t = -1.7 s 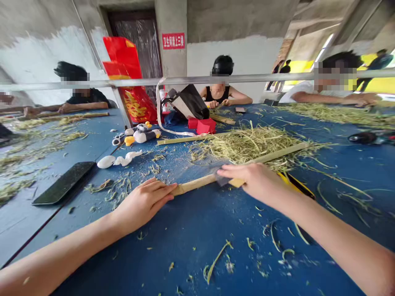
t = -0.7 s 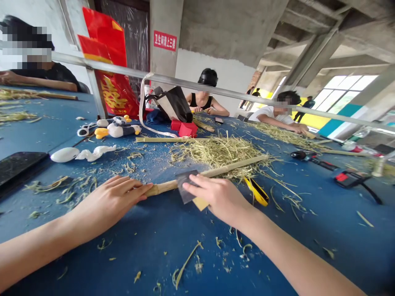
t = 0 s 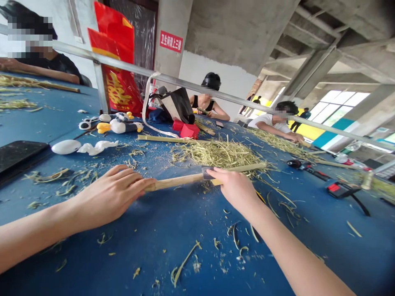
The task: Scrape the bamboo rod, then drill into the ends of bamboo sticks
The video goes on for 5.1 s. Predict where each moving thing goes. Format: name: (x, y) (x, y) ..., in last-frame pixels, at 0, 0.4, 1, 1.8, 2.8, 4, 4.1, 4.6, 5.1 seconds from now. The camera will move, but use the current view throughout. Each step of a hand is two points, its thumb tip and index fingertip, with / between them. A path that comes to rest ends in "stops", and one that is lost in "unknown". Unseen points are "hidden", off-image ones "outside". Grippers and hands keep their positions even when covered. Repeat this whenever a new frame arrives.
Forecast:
long scraped bamboo rod: (199, 178) (196, 178) (207, 179) (193, 180) (183, 181) (188, 174) stops
folded gray sandpaper: (209, 174) (205, 178) (183, 189) (206, 179) (193, 183) (200, 173) (201, 174) (210, 173) (210, 174)
left hand: (141, 191)/(156, 182) (143, 191)/(153, 182) (144, 193)/(155, 182) (142, 189)/(147, 184) (142, 188)/(146, 183) (136, 173)/(137, 172) (141, 182)/(136, 174) (142, 181)/(132, 194) (143, 178)/(134, 192)
right hand: (225, 183)/(204, 171) (223, 186)/(199, 175) (204, 190)/(182, 183) (229, 183)/(203, 173) (214, 188)/(191, 177) (220, 185)/(198, 170) (219, 183)/(201, 169) (226, 181)/(205, 168) (225, 182)/(202, 170)

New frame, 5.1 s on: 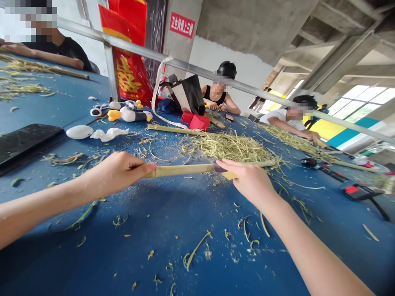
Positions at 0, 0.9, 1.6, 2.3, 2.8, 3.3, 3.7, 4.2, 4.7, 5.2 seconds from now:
long scraped bamboo rod: (201, 169) (190, 161) (186, 164) (172, 167) (170, 167) (165, 169) (156, 168) stops
folded gray sandpaper: (221, 168) (231, 165) (211, 167) (205, 171) (218, 168) (236, 168) (219, 170) (213, 170) (221, 167) (224, 167)
left hand: (155, 167)/(145, 180) (135, 142)/(121, 157) (141, 165)/(151, 158) (147, 171)/(147, 163) (145, 167)/(147, 161) (145, 173)/(147, 165) (133, 163)/(149, 157) (145, 169)/(154, 167) (144, 168)/(155, 165) (148, 170)/(157, 161)
right hand: (237, 176)/(212, 163) (244, 175)/(232, 163) (232, 179)/(208, 164) (227, 184)/(201, 168) (236, 177)/(217, 164) (248, 175)/(233, 165) (240, 178)/(217, 165) (235, 179)/(213, 165) (237, 177)/(217, 164) (236, 177)/(218, 163)

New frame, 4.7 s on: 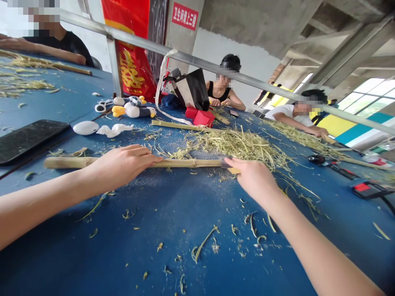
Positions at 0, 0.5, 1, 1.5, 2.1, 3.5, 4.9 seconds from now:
folded gray sandpaper: (226, 164) (230, 163) (220, 165) (209, 167) (227, 165) (242, 165) (237, 164)
right hand: (243, 174)/(222, 160) (242, 173)/(223, 160) (238, 175)/(217, 161) (233, 176)/(211, 162) (243, 175)/(223, 161) (256, 172)/(237, 161) (245, 172)/(235, 163)

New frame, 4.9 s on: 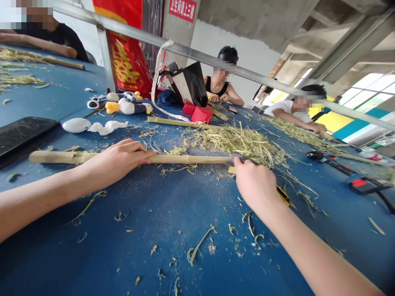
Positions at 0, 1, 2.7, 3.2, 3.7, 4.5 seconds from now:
long scraped bamboo rod: (157, 160) (156, 160) hidden (156, 158) (152, 158) (145, 158)
folded gray sandpaper: (236, 161) (219, 164) (229, 157) (237, 154) (235, 155) (239, 156)
right hand: (244, 170)/(234, 160) (237, 176)/(223, 160) (242, 169)/(228, 155) (246, 166)/(234, 154) (245, 168)/(232, 155) (250, 168)/(237, 155)

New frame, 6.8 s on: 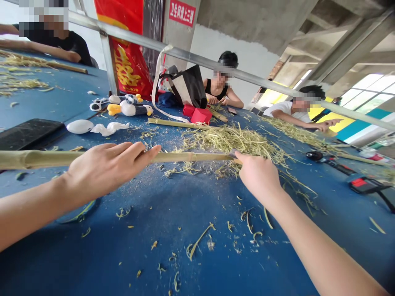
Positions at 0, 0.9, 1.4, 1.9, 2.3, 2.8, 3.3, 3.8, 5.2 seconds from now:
long scraped bamboo rod: (156, 157) (153, 154) (153, 154) (154, 155) (148, 152) (150, 156) (145, 158) (148, 154) (211, 154)
folded gray sandpaper: (235, 155) (202, 163) (206, 165) (207, 164) (217, 159) (210, 161) (204, 165) (220, 155) (221, 156)
left hand: (136, 157)/(157, 147) (150, 159)/(151, 150) (148, 158)/(152, 149) (149, 159)/(153, 148) (131, 149)/(156, 145) (133, 153)/(147, 148) (131, 155)/(135, 154) (150, 160)/(139, 152) (151, 159)/(147, 149)
right hand: (246, 165)/(234, 154) (228, 171)/(201, 161) (233, 171)/(206, 165) (235, 171)/(207, 161) (239, 169)/(216, 155) (236, 172)/(211, 159) (234, 175)/(206, 162) (234, 167)/(221, 153) (237, 159)/(218, 147)

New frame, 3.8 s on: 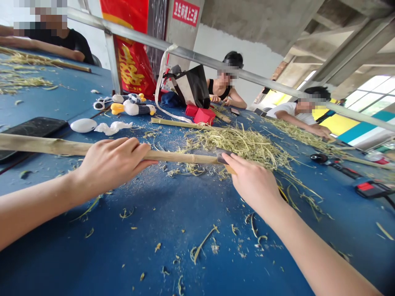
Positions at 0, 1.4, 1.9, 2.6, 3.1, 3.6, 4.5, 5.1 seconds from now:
long scraped bamboo rod: (151, 155) (215, 156) (193, 166) (204, 165) (205, 165) (208, 165) (202, 169) (190, 172)
folded gray sandpaper: (223, 157) (225, 158) (202, 167) (218, 160) (219, 157) (226, 158) (212, 161) (201, 165)
left hand: (153, 161)/(142, 153) (154, 160)/(151, 149) (156, 167)/(149, 163) (164, 176)/(150, 175) (165, 173)/(149, 179) (164, 179)/(160, 172) (165, 171)/(154, 184) (166, 174)/(158, 183)
right hand: (238, 169)/(225, 154) (241, 161)/(222, 149) (215, 174)/(203, 164) (222, 169)/(213, 159) (224, 170)/(213, 160) (226, 168)/(218, 158) (220, 171)/(208, 160) (217, 177)/(200, 167)

